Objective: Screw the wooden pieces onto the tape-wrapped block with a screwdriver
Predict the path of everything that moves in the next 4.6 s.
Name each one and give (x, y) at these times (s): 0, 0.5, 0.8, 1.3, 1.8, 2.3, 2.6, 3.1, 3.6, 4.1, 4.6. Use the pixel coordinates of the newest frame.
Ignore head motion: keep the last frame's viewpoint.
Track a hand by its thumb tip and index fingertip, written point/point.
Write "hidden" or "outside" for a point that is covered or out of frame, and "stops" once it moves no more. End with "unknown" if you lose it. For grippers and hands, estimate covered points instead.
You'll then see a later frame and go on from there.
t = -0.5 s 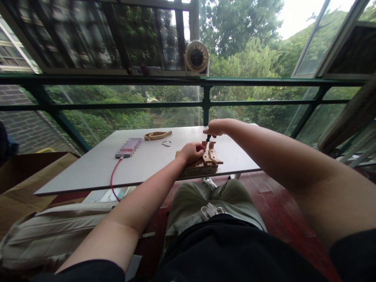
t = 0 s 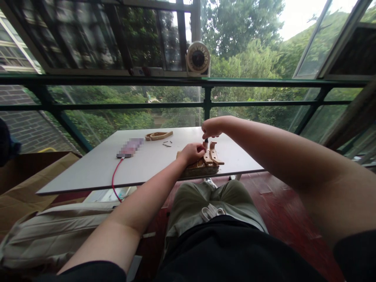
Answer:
right hand: (204, 140)/(211, 138) (209, 139)/(205, 138) (213, 137)/(212, 137) (202, 141)/(213, 141) (205, 140)/(212, 140) unknown

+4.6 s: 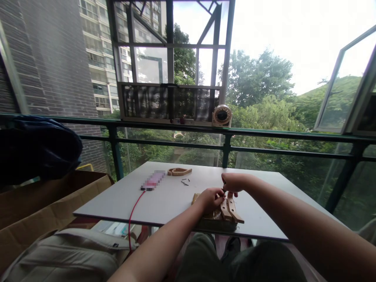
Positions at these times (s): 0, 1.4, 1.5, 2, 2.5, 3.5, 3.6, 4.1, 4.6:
right hand: (226, 190)/(224, 186) (232, 183)/(227, 182) (233, 182)/(227, 182) (233, 183)/(228, 183) (230, 185)/(237, 187) (221, 184)/(234, 188) (222, 184)/(235, 188) stops

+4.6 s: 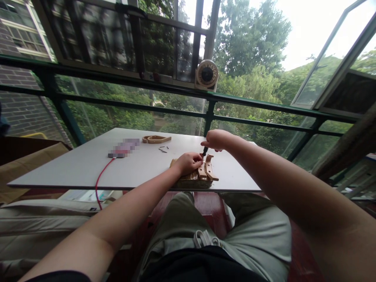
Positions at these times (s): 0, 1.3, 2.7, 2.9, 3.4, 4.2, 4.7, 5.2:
left hand: (202, 163)/(203, 164) (198, 161)/(201, 164) (202, 161)/(202, 160) (202, 161)/(203, 160) (202, 161)/(204, 161) (195, 154)/(198, 155) (197, 161)/(197, 164) (199, 161)/(200, 163)
right hand: (200, 146)/(213, 150) (209, 148)/(210, 150) (198, 141)/(206, 143) (196, 144)/(206, 146) (209, 147)/(205, 148) (202, 147)/(214, 152) (204, 147)/(217, 152) (198, 145)/(213, 151)

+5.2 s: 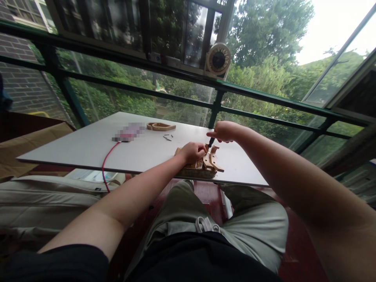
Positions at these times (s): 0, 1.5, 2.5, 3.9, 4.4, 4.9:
right hand: (207, 135)/(220, 143) (211, 137)/(223, 144) (209, 133)/(221, 140) (209, 136)/(222, 143) (219, 139)/(211, 138) (217, 142)/(223, 145)

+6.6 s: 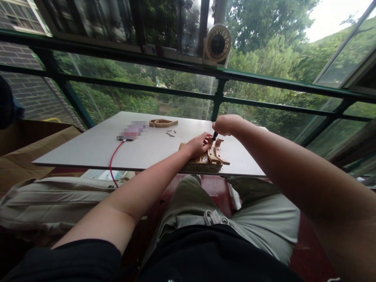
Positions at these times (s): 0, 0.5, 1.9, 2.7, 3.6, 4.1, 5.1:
left hand: (210, 146)/(213, 138) (211, 145)/(213, 138) (211, 144)/(213, 137) (212, 144)/(214, 137) (214, 147)/(213, 144) stops
right hand: (216, 131)/(221, 130) (216, 144)/(213, 132) (216, 141)/(219, 136) (217, 138)/(223, 140) (213, 139)/(224, 139) (215, 140)/(217, 136) (213, 138)/(219, 136)

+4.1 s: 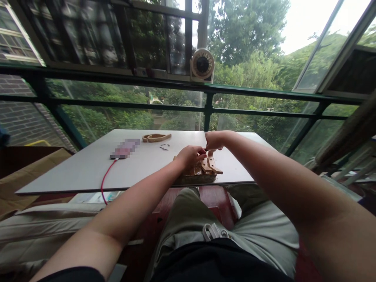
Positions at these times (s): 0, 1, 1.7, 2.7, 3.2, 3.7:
right hand: (207, 152)/(209, 147) (205, 150)/(211, 147) (212, 142)/(209, 141) (205, 145)/(208, 143) (210, 144)/(206, 144) (201, 144)/(209, 141)

